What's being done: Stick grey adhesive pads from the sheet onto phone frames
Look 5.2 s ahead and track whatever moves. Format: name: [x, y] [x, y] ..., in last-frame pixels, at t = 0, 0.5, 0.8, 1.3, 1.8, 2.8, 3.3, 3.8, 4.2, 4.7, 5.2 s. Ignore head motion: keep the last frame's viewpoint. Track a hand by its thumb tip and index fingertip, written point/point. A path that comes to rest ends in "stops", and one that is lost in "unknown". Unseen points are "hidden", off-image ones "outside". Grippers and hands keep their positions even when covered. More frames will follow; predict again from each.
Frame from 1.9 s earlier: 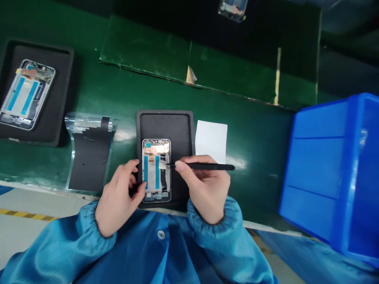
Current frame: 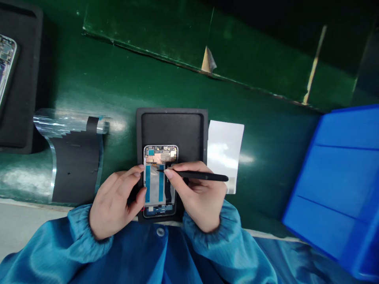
left hand: [141, 187]/[141, 174] [141, 188]/[141, 173] [141, 188]/[142, 173] [141, 188]/[141, 174] [141, 188]/[141, 174] [143, 190]/[146, 177] [148, 193]/[152, 178] [145, 192]/[151, 176] [146, 192]/[153, 175] [146, 191]/[156, 175] [143, 192]/[157, 178]

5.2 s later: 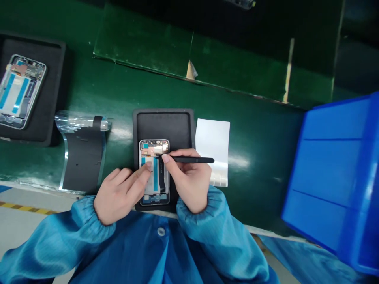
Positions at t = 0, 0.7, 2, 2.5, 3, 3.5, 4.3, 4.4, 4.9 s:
black tweezers: [186, 159] [184, 158] [240, 198] [255, 137] hidden hidden [180, 84] [169, 82] [133, 98]
black tray with phone frame: [163, 158] [163, 158] [156, 160] outside stops
black tray with phone frame: [240, 4] [240, 4] [240, 4] [240, 4] outside outside [191, 150] [184, 143] [174, 154]
left hand: [141, 182]/[152, 168] [141, 181]/[151, 167] [110, 175]/[94, 156] outside outside outside [138, 119]/[126, 105] [139, 133]/[128, 120] [130, 172]/[122, 156]
right hand: [164, 155]/[170, 155] [164, 155]/[169, 155] [214, 190]/[212, 178] [240, 132]/[231, 132] unknown

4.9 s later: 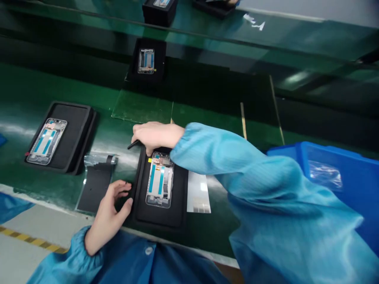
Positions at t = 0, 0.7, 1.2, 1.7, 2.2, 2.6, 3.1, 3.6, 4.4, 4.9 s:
black tweezers: [134, 144] [126, 166] [121, 149] [120, 151] [119, 153] [120, 149] [217, 182] [231, 181] [196, 252] outside
black tray with phone frame: [147, 62] [147, 62] [147, 62] [147, 62] [147, 62] [147, 62] [147, 62] [148, 63] [165, 201] [160, 190]
clear film with black strips: [97, 184] [92, 188] [91, 186] [99, 182] [102, 183] [104, 181] [103, 190] stops
left hand: [129, 196]/[124, 183] [100, 165]/[99, 165] [99, 162]/[100, 164] [96, 160]/[98, 162] [98, 161]/[99, 162] [95, 158]/[92, 152] [133, 88]/[126, 86] [141, 66]/[135, 64] [172, 151]/[170, 145] [180, 145]/[185, 134]
right hand: [150, 149]/[137, 142] [124, 173]/[120, 164] [104, 160]/[111, 146] [102, 158]/[108, 146] [102, 160]/[110, 146] [106, 159]/[113, 144] [197, 178]/[197, 172] [211, 175]/[209, 172] [179, 244]/[175, 244] [221, 266]/[201, 279]

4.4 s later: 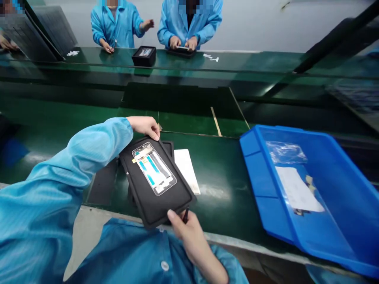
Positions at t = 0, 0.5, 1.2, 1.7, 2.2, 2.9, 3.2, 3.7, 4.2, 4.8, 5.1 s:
black tweezers: [185, 216] [212, 233] [223, 182] [216, 186] [216, 186] [219, 186] [231, 185] [190, 177] [179, 173] [169, 148] [169, 147]
black tray with phone frame: [157, 180] [154, 175] [153, 167] stops
grey adhesive pad: hidden hidden [199, 186] [199, 186] [199, 186] [198, 185] [203, 183] [165, 181] [153, 176] [149, 150] [149, 149]
left hand: [158, 140]/[158, 139] [165, 138]/[169, 130] [175, 144]/[180, 139] [182, 192]/[195, 169] unknown
right hand: [170, 208]/[170, 218] [202, 215]/[192, 237] [209, 182]/[209, 177] [204, 185]/[204, 182] [203, 186]/[204, 183] [205, 185]/[206, 183] [214, 183]/[219, 181] [177, 179]/[182, 175] [165, 175]/[170, 172] [156, 149]/[161, 150] [157, 149]/[161, 150]

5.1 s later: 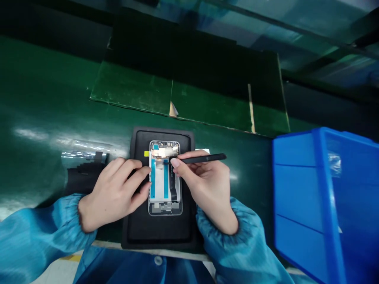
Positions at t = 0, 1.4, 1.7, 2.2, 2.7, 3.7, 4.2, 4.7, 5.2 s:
black tweezers: [196, 159] [194, 158] [194, 159] [200, 156] [200, 155] [236, 179] [273, 217] [241, 208] [239, 209]
black tray with phone frame: [161, 185] [161, 185] [161, 185] [161, 185] [161, 185] [159, 186] [90, 159] [20, 131] [20, 131]
left hand: [145, 182]/[149, 169] [145, 181]/[150, 169] [150, 184]/[155, 162] [153, 184]/[159, 161] [150, 185]/[159, 168] [129, 187]/[123, 176] unknown
right hand: [172, 159]/[178, 160] [170, 158]/[177, 159] [170, 158]/[177, 158] [176, 154]/[183, 153] [178, 153]/[184, 152] [210, 170]/[215, 168] [258, 211]/[259, 203] [223, 205]/[225, 199] [220, 207]/[222, 201]

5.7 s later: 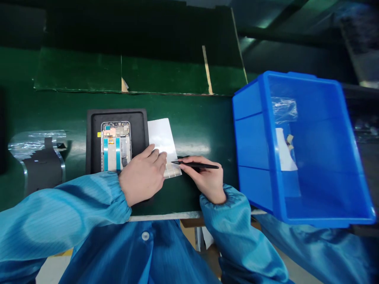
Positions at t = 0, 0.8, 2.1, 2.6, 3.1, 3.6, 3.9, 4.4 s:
black tweezers: [195, 165] [177, 169] [137, 152] [139, 152] [134, 133] stops
grey adhesive pad: [175, 169] [137, 178] [106, 163] [109, 162] [109, 141] stops
left hand: [165, 174]/[167, 158] [133, 177]/[133, 181] [101, 163]/[103, 169] [100, 161]/[103, 162] [101, 157]/[104, 144] stops
right hand: [180, 165]/[182, 161] [152, 171]/[160, 165] [119, 157]/[126, 151] [118, 153]/[127, 151] [116, 136]/[123, 135] stops

